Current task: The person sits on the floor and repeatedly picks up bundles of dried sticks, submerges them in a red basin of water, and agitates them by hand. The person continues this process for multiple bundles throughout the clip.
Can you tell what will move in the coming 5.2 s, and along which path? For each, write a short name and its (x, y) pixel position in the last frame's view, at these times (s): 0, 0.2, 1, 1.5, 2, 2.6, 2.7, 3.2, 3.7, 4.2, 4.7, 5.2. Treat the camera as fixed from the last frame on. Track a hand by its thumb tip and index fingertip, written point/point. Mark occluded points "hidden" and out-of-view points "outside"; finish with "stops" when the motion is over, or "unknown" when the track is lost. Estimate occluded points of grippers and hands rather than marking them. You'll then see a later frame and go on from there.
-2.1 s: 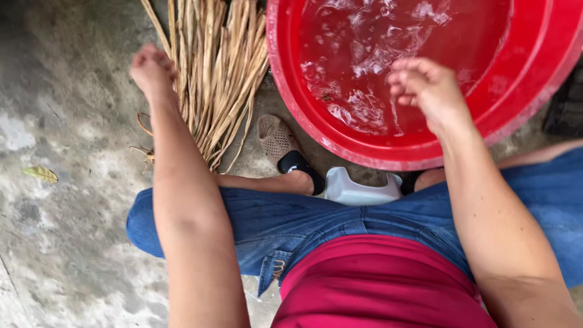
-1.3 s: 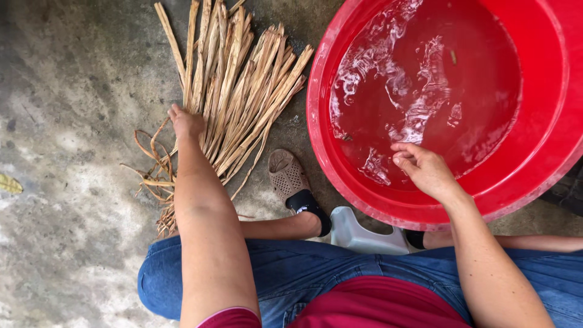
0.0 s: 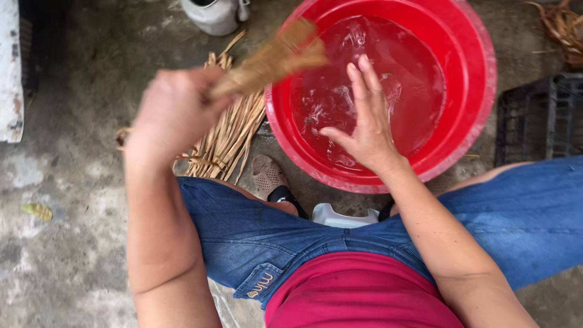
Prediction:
small bundle of dried stalks: (269, 62) (330, 116) (365, 82) (366, 75) (357, 73) (340, 84) (343, 79) (358, 68) (327, 72) (375, 84) (339, 87) (375, 95)
left hand: (234, 98)/(225, 91) (310, 134)/(306, 121) (267, 78)/(259, 59) (263, 94)/(248, 71) (268, 86)/(261, 66) (333, 106)/(334, 126) (333, 106)/(332, 125) (347, 134)/(341, 143) (294, 115)/(296, 105) (358, 129)/(350, 133) (316, 110)/(314, 107) (355, 122)/(346, 125)
right hand: (321, 130)/(355, 67) (339, 121)/(343, 97) (362, 128)/(378, 114) (403, 112)/(409, 111) (353, 129)/(351, 133) (325, 109)/(316, 114) (323, 108)/(313, 112) (347, 92)/(346, 94) (404, 76)/(388, 96) (348, 92)/(348, 90) (396, 76)/(375, 97) (366, 96)/(359, 101)

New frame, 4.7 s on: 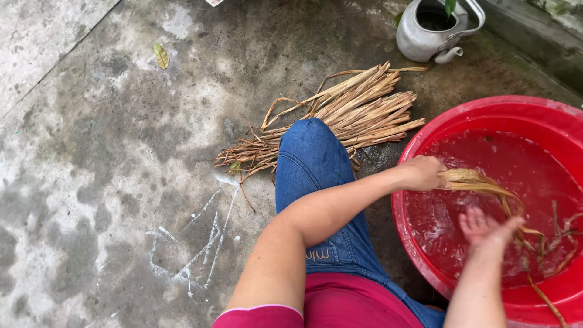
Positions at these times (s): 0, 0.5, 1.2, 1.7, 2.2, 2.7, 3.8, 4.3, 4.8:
small bundle of dried stalks: (487, 187) (498, 216) (467, 185) (478, 171) (471, 171) (476, 193) (476, 176) (483, 184) (474, 169)
left hand: (449, 185)/(445, 180) (464, 220)/(449, 214) (449, 182)/(435, 169) (433, 133)/(427, 128) (450, 179)/(440, 169) (465, 184)/(478, 173) (455, 186)/(447, 195) (464, 213)/(462, 204) (460, 161)/(452, 161)
right hand: (529, 218)/(486, 214) (484, 208)/(474, 206) (463, 194)/(457, 196) (578, 266)/(566, 251) (473, 182)/(449, 177) (497, 223)/(499, 222) (466, 182)/(460, 182) (484, 193)/(475, 194) (499, 190)/(494, 191)

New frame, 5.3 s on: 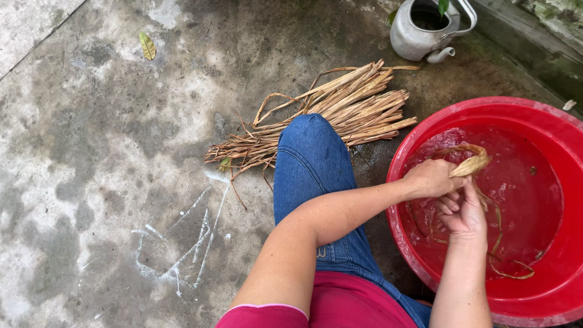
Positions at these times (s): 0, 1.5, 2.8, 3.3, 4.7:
small bundle of dried stalks: (474, 173) (454, 171) (450, 130) (461, 208) (476, 172)
left hand: (465, 182)/(455, 182) (454, 147)/(450, 143) (451, 119)/(454, 127) (445, 217)/(438, 220) (429, 126)/(430, 135)
right hand: (469, 175)/(460, 184) (492, 232)/(487, 227) (491, 203)/(480, 209) (484, 209)/(472, 210) (532, 252)/(510, 242)

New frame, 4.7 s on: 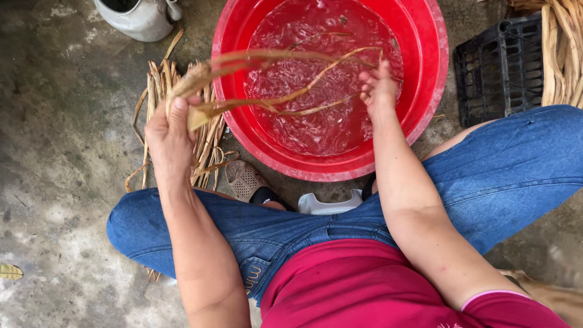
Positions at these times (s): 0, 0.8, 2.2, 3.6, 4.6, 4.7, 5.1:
small bundle of dried stalks: (260, 82) (300, 115) (319, 73) (293, 69) (248, 54) (243, 51) (281, 61)
left hand: (182, 101)/(199, 101) (243, 137)/(252, 139) (299, 124)/(293, 120) (303, 84)/(304, 79) (250, 70)/(251, 65) (248, 65)/(250, 62) (279, 78)/(281, 73)
right hand: (384, 59)/(368, 69) (351, 85)/(346, 83) (317, 106)/(315, 114) (306, 98)/(304, 102) (293, 112)/(289, 118) (297, 106)/(296, 109) (287, 96)/(285, 100)

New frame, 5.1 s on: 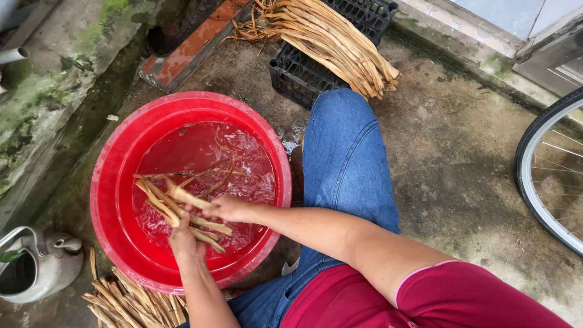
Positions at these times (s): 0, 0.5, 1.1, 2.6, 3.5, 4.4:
small bundle of dried stalks: (178, 200) (180, 205) (177, 202) (189, 203) (200, 200) (173, 199)
left hand: (186, 213)/(186, 207) (188, 216)/(192, 217) (196, 211)/(199, 210) (192, 212)/(200, 214) (229, 221)/(232, 221) (140, 219)/(161, 211)
right hand: (205, 216)/(208, 218) (205, 226)/(211, 230) (207, 219)/(208, 227) (219, 223)/(227, 232) (252, 194)/(256, 192) (223, 196)/(232, 193)

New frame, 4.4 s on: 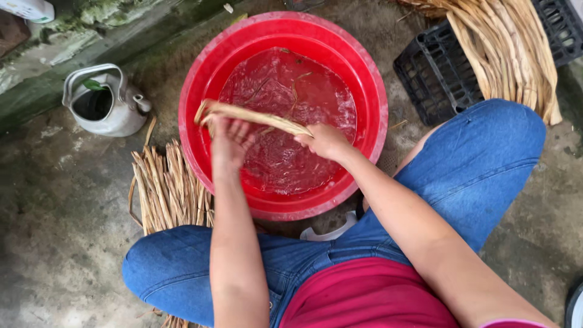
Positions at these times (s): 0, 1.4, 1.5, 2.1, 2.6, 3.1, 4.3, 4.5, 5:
small bundle of dried stalks: (251, 116) (266, 93) (272, 93) (262, 113) (257, 62) (333, 45) hidden hidden hidden
left hand: (214, 116)/(231, 120) (221, 117)/(234, 118) (243, 123)/(253, 125) (267, 127)/(277, 129) (231, 128)/(244, 126) (228, 144)/(234, 138) (228, 153)/(232, 149) (226, 154)/(230, 149) (187, 156)/(192, 151)
right hand: (295, 139)/(302, 141) (342, 119)/(341, 121) (324, 132)/(320, 127) (278, 169)/(288, 172) (369, 39)/(354, 29) (534, 47)/(536, 50) (558, 82)/(556, 84) (557, 85)/(557, 84) unknown

